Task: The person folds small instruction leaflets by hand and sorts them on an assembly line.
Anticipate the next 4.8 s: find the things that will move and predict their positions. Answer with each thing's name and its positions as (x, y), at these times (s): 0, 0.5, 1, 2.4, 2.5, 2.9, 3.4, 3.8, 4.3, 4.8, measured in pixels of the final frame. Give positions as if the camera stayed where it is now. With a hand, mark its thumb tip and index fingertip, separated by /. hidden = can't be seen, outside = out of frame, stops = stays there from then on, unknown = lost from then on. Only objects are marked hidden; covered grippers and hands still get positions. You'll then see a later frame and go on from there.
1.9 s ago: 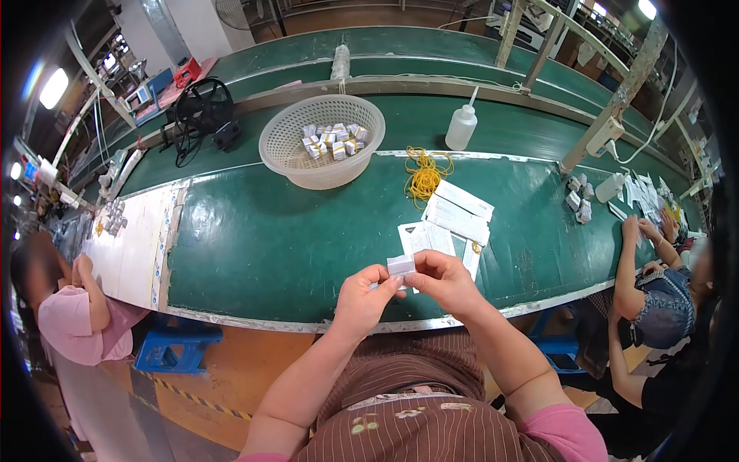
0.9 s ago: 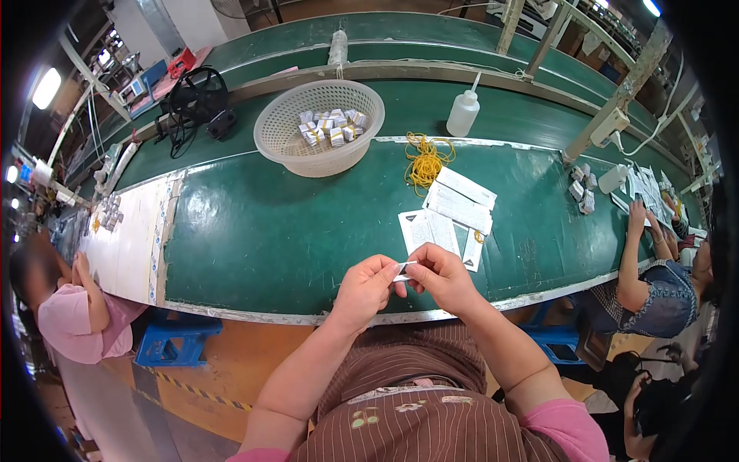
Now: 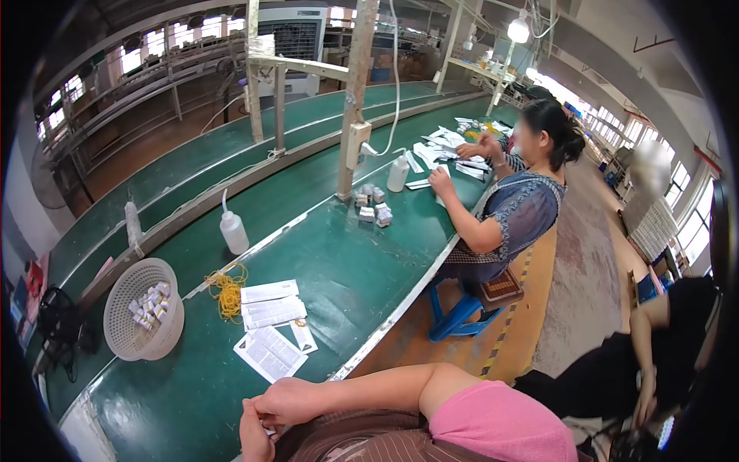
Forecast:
white leaflet stack with triangle logo: (270, 353) (270, 353) (268, 354) (247, 366) (250, 371) (259, 372) (267, 372) stops
left hand: (245, 400)/(271, 405) (242, 407)/(251, 406) (241, 405)/(253, 403) (238, 384)/(243, 389) (240, 383)/(246, 386) (242, 378)/(248, 380) (251, 383)/(258, 386) stops
right hand: (269, 422)/(264, 414) (292, 334)/(291, 328) (275, 362)/(272, 352) (257, 378)/(251, 370) (256, 380)/(253, 371) (258, 385)/(254, 375) (264, 381)/(262, 374) stops

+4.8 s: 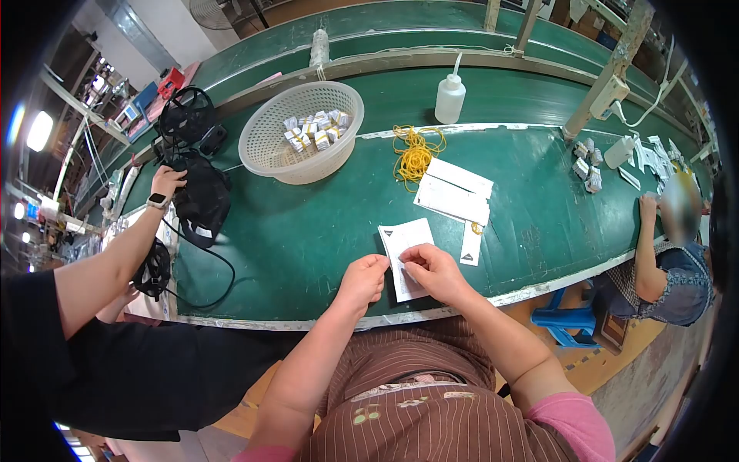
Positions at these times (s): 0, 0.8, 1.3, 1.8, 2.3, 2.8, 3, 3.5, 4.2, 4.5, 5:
white printed leaflet: hidden (450, 221) (423, 240) (405, 239) (409, 245) (411, 247) (415, 239) (392, 271) (390, 271) stops
white leaflet stack with triangle logo: (409, 259) (384, 220) stops
left hand: (388, 258)/(389, 266) (379, 236)/(386, 234) (403, 252)/(403, 262) (395, 255)/(397, 263) (397, 257)/(398, 266) (392, 254)/(390, 257) (371, 244)/(361, 227) (369, 296)/(369, 292) (366, 290)/(357, 293) (366, 290)/(355, 293) (369, 295)/(367, 281)
right hand: (408, 265)/(405, 257) (476, 203)/(472, 209) (447, 225)/(451, 224) (402, 271)/(407, 260) (410, 265)/(410, 260) (422, 254)/(423, 252) (444, 240)/(443, 239) (429, 286)/(425, 279) (427, 275)/(438, 273) (424, 274)/(438, 271) (425, 273)/(437, 267)

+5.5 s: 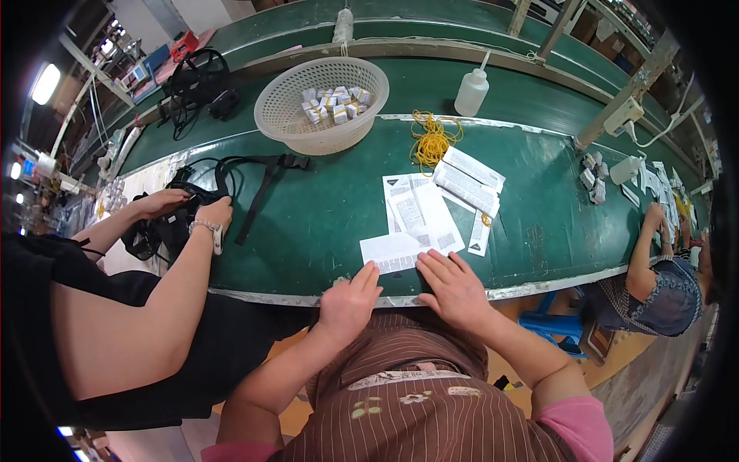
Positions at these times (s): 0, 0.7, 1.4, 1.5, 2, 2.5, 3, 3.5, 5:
left hand: (374, 291)/(374, 272) (367, 251)/(363, 251) (369, 249)/(362, 241) (380, 256)/(375, 238) (378, 278)/(374, 252) (368, 241)/(366, 240) (384, 241)/(393, 250) (404, 265)/(412, 265) (387, 239)/(393, 248)
right hand: (422, 299)/(424, 262) (426, 237)/(430, 236) (422, 232)/(431, 231) (421, 230)/(431, 229) (410, 271)/(414, 235) (418, 239)/(423, 236) (421, 280)/(406, 278) (410, 262)/(408, 262) (401, 261)/(398, 272)

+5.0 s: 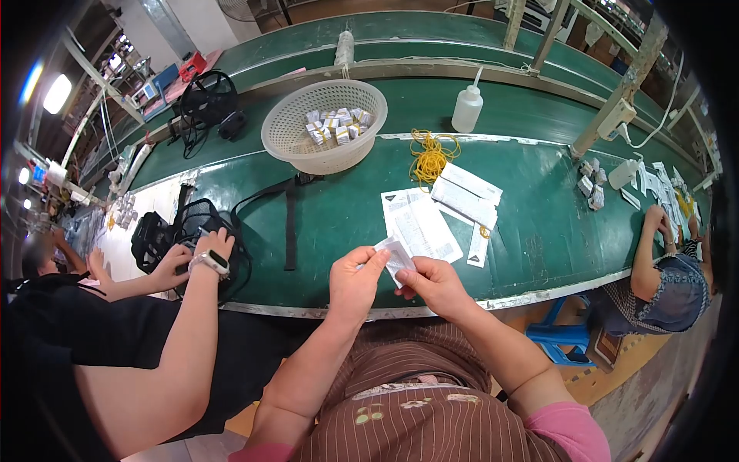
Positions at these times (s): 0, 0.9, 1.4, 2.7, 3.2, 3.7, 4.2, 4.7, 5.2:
white printed leaflet: (396, 260) (410, 261) (412, 264) (410, 275) (413, 286) hidden hidden hidden hidden
white printed leaflet: (425, 231) (425, 231) (425, 231) (425, 231) (425, 231) (425, 231) (421, 232) (421, 229) (412, 241)
left hand: (385, 251)/(391, 259) (405, 262)/(408, 273) (404, 276)/(412, 283) (397, 274)/(402, 279) (386, 256)/(407, 267) (402, 277)/(415, 291) (374, 265)/(386, 270) (373, 263)/(386, 268) (379, 253)/(373, 223)
right hand: (399, 271)/(397, 282) (426, 270)/(421, 262) (422, 266)/(427, 268) (427, 276)/(411, 263) (422, 284)/(425, 284) (398, 310)/(401, 303) (431, 249)/(443, 222) (419, 267)/(427, 251) (446, 256)/(442, 249)

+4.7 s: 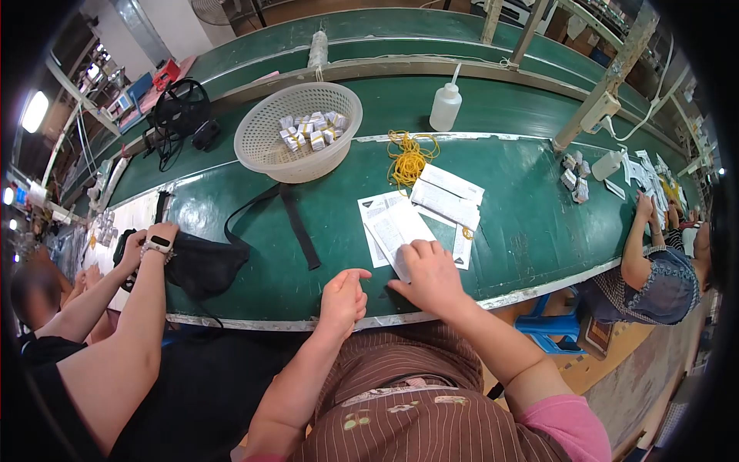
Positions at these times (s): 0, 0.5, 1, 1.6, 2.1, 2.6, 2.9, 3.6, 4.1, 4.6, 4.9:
white printed leaflet: (402, 236) (393, 249) (393, 261) (393, 263) (407, 283) (408, 281) (395, 254) (449, 205) stops
left hand: (354, 273)/(368, 277) (361, 263)/(352, 232) (359, 279)/(355, 278) (361, 272)/(357, 274) (373, 274)/(370, 275) (373, 269)/(377, 270) (351, 225)/(353, 226) (372, 293)/(374, 289) (357, 291)/(357, 284) (355, 279)/(347, 280) (354, 280)/(345, 281)
right hand: (402, 274)/(409, 258) (429, 262)/(424, 255) (427, 270)/(429, 271) (429, 258)/(430, 259) (439, 245)/(432, 254) (437, 241)/(432, 252) (424, 240)/(423, 228) (451, 258)/(442, 232) (416, 267)/(414, 263) (415, 262)/(422, 259) (412, 259)/(421, 257)

